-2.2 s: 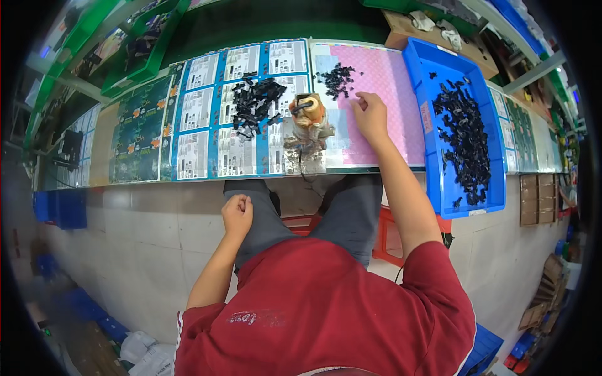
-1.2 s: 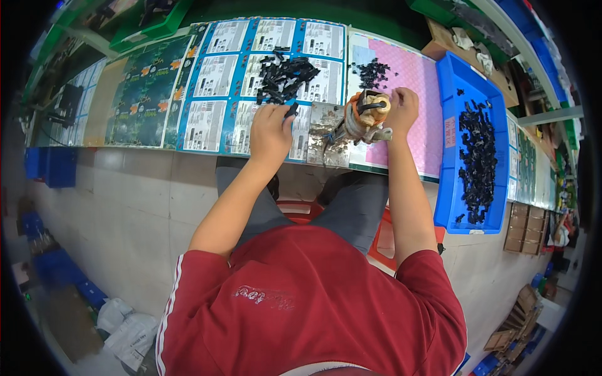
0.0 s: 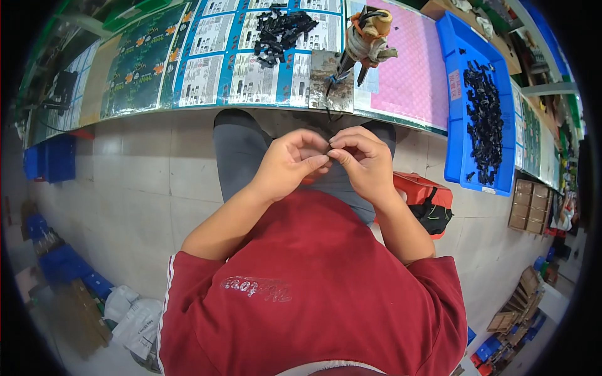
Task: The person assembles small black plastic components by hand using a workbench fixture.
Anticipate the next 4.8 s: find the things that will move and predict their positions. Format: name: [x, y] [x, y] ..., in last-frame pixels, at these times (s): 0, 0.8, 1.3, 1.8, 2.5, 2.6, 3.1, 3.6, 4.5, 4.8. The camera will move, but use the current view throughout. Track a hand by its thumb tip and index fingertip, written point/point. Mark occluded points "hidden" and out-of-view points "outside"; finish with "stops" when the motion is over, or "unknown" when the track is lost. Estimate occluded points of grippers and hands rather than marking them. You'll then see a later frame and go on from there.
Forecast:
long black plastic clip: [326, 150] [320, 140] [321, 139] [320, 138] [328, 150] [330, 148] [332, 142] [342, 138] [347, 116] [349, 102]
small black plastic insert: hidden [334, 150] [333, 146] [336, 146] [338, 152] [339, 148] [340, 145] [345, 140] [352, 117] [355, 105]
left hand: [325, 157]/[329, 142] [320, 141]/[319, 130] [325, 142]/[324, 132] [325, 143]/[325, 132] [332, 155]/[331, 144] [332, 152]/[330, 141] [330, 141]/[328, 132] [335, 142]/[336, 140] [342, 119]/[344, 110] [346, 107]/[346, 98]
right hand: [335, 150]/[335, 146] [339, 155]/[340, 151] [338, 149]/[342, 145] [341, 153]/[345, 149] [340, 155]/[347, 151] [342, 150]/[348, 147] [354, 142]/[346, 137] [354, 138]/[347, 133] [361, 115]/[356, 114] [363, 101]/[357, 102]

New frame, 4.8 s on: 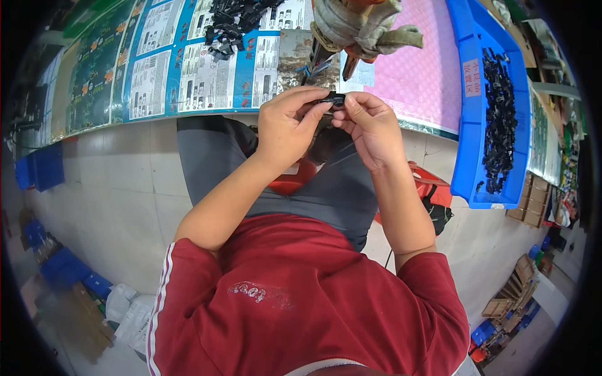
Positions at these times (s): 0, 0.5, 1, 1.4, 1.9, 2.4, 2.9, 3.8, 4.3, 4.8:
long black plastic clip: [330, 99] [337, 83] [337, 83] [336, 79] [338, 79] [338, 79] [336, 79] [333, 84] [335, 78] [336, 79]
small black plastic insert: [339, 102] [345, 85] [345, 84] [344, 80] [347, 79] [347, 79] [345, 81] [341, 85] [344, 80] [344, 80]
left hand: [326, 105]/[326, 93] [331, 91]/[327, 82] [333, 90]/[327, 81] [331, 88]/[326, 78] [333, 88]/[327, 78] [334, 86]/[328, 77] [333, 87]/[326, 76] [327, 93]/[322, 78] [329, 87]/[324, 73] unknown
right hand: [351, 97]/[343, 98] [358, 83]/[349, 82] [359, 81]/[350, 82] [359, 77]/[348, 76] [363, 77]/[352, 75] [363, 77]/[352, 75] [361, 79]/[350, 76] [353, 83]/[343, 82] [358, 78]/[347, 75] [360, 78]/[349, 75]

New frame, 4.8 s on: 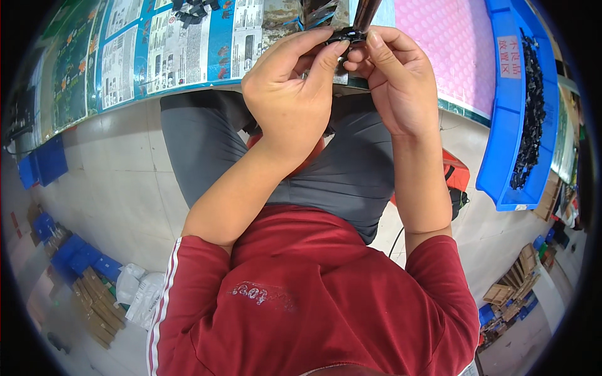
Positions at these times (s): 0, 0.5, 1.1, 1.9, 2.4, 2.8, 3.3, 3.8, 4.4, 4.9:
long black plastic clip: [345, 36] [347, 35] [326, 100] [380, 141] [411, 137] hidden hidden hidden hidden hidden
small black plastic insert: [357, 38] [358, 37] [339, 103] [388, 150] [417, 139] hidden hidden hidden hidden hidden
long black plastic clip: hidden hidden hidden hidden hidden [172, 59] [188, 46] [210, 75] [305, 128] [307, 147]
right hand: [379, 36]/[363, 32] [381, 36]/[361, 31] [363, 119]/[363, 85] [402, 158]/[405, 142] [434, 142]/[425, 128] [501, 57]/[505, 54] outside [418, 5]/[417, 6] [344, 149]/[335, 139] [332, 161]/[339, 141]

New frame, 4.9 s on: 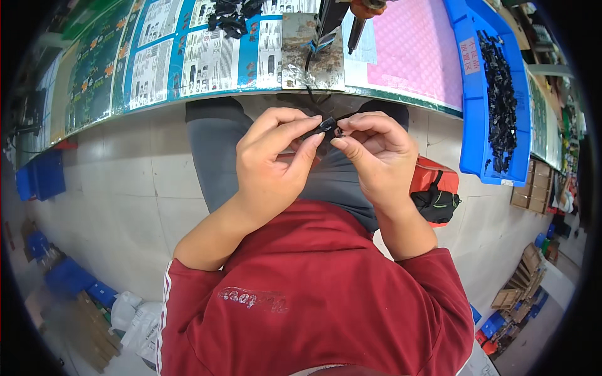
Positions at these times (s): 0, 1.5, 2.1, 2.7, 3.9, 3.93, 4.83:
long black plastic clip: [324, 126] [333, 121] [335, 88] [344, 63] [344, 56] stops
small black plastic insert: [338, 133] [344, 121] [341, 91] [350, 66] [351, 59] stops
left hand: [318, 134]/[323, 118] [320, 134]/[342, 120] [334, 97]/[336, 83] [339, 71]/[341, 58] [340, 65]/[335, 51] stops
right hand: [341, 139]/[346, 122] [356, 117]/[346, 113] [353, 90]/[346, 88] [358, 63]/[349, 62] [364, 54]/[350, 53] stops

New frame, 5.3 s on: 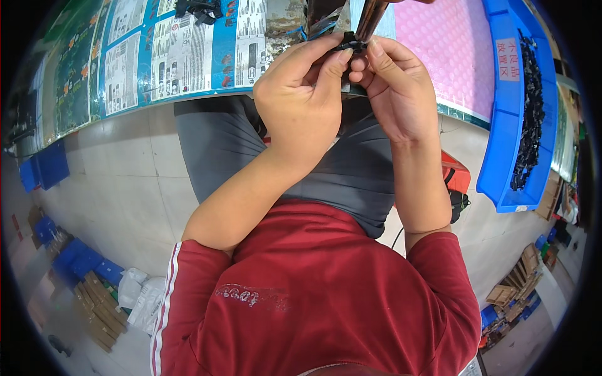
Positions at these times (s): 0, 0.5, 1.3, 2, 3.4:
long black plastic clip: [348, 44] [348, 44] [348, 44] [337, 52] [324, 290]
small black plastic insert: [359, 47] [358, 47] [359, 47] [346, 56] [333, 296]
right hand: [380, 45]/[359, 40] [379, 44]/[359, 40] [381, 46]/[362, 41] [373, 53]/[356, 47] [332, 287]/[337, 275]

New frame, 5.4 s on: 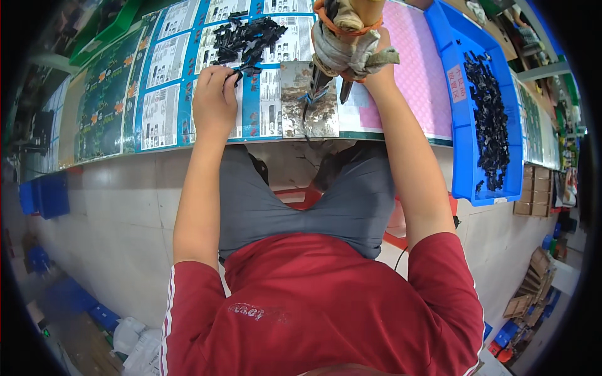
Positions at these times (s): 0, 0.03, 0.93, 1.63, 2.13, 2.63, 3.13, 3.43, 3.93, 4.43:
long black plastic clip: [236, 77] [236, 78] [231, 82] [303, 165] [300, 184] [304, 193] [313, 190] [319, 196] [322, 190] [333, 169]
small black plastic insert: hidden hidden hidden hidden hidden hidden [323, 197] [327, 196] [328, 191] [337, 168]
left hand: [235, 78]/[232, 73] [234, 78]/[230, 74] [234, 82]/[229, 76] [299, 177]/[300, 163] [303, 192]/[306, 170] [314, 206]/[313, 184] [305, 184]/[306, 183] [315, 192]/[315, 191] [320, 191]/[319, 190] [327, 179]/[325, 173]
right hand: [354, 41]/[356, 39] [354, 41]/[357, 39] [383, 60]/[384, 63] [307, 179]/[307, 174] [307, 198]/[309, 190] [318, 193]/[315, 191] [326, 200]/[331, 198] [328, 200]/[333, 198] [328, 198]/[333, 191] [345, 164]/[338, 161]

